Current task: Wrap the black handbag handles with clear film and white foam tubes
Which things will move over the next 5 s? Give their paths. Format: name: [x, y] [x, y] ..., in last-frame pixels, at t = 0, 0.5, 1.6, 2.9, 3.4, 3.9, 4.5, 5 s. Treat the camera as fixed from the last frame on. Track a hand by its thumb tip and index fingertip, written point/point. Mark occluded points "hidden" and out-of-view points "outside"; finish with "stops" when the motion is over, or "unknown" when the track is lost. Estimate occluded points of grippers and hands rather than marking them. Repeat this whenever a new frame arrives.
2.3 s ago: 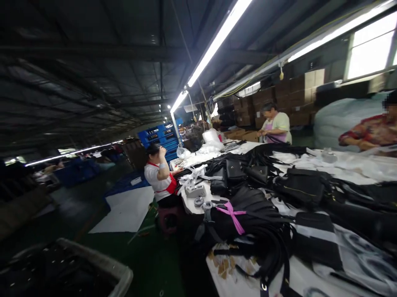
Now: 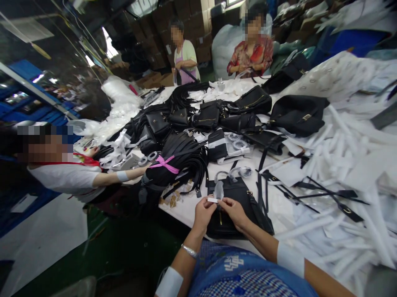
coiled strap wrapped in clear film: [219, 192] [219, 194] [217, 198] [217, 200] [217, 200] [217, 201] [217, 199] [216, 198]
right hand: [218, 201]/[218, 204] [217, 204]/[216, 204] [216, 208]/[215, 206] [358, 255]/[357, 247] unknown

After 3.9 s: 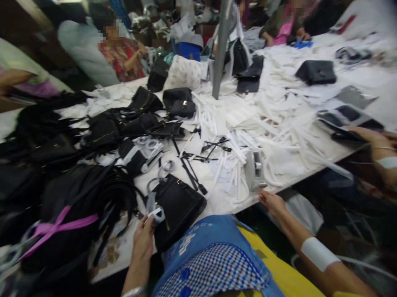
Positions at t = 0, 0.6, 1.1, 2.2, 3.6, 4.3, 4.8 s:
coiled strap wrapped in clear film: [154, 210] [148, 209] [148, 209] [148, 211] stops
small white paper strip: [154, 212] [151, 215] [150, 216] [150, 217] [148, 221] [149, 217] [150, 217]
left hand: [153, 216]/[151, 214] [151, 216]/[149, 214] [149, 217]/[147, 214] [147, 218]/[146, 213] [148, 221]/[147, 219] [146, 224]/[139, 218] [142, 223]/[141, 220]

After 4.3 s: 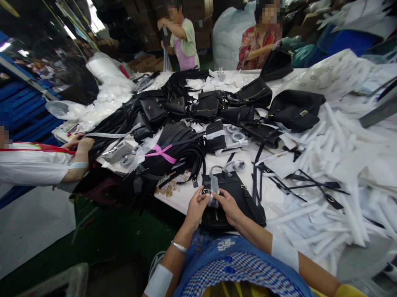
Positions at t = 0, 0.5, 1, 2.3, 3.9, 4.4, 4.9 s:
black handbag with gold zipper: [230, 201] [230, 201] [230, 201] [225, 203] [246, 200] [242, 190] [239, 192]
coiled strap wrapped in clear film: [214, 189] [214, 190] [214, 187] [206, 170] hidden hidden hidden
small white paper strip: [213, 194] [213, 195] [213, 194] [203, 170] hidden hidden hidden
left hand: [211, 197]/[204, 187] [208, 194]/[205, 190] [211, 196]/[209, 192] [205, 173]/[204, 167] [226, 178]/[226, 183] [224, 179]/[223, 181] [220, 178]/[221, 178]
right hand: [214, 193]/[215, 189] [214, 194]/[215, 190] [213, 194]/[214, 188] [248, 206]/[251, 199] unknown

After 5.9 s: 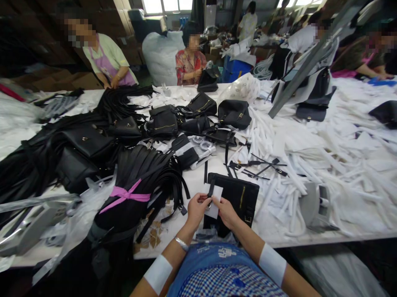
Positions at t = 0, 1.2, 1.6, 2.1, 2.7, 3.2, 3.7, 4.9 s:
white wrapping sheet: [214, 201] [209, 200] [206, 198] [206, 198] [206, 197] [205, 197] [206, 195] [207, 191]
left hand: [211, 198]/[208, 196] [208, 198]/[210, 196] [208, 200]/[210, 195] [206, 203]/[210, 197] [207, 205]/[209, 197] [204, 198]/[208, 195] [207, 199]/[209, 194] [201, 205]/[206, 193]

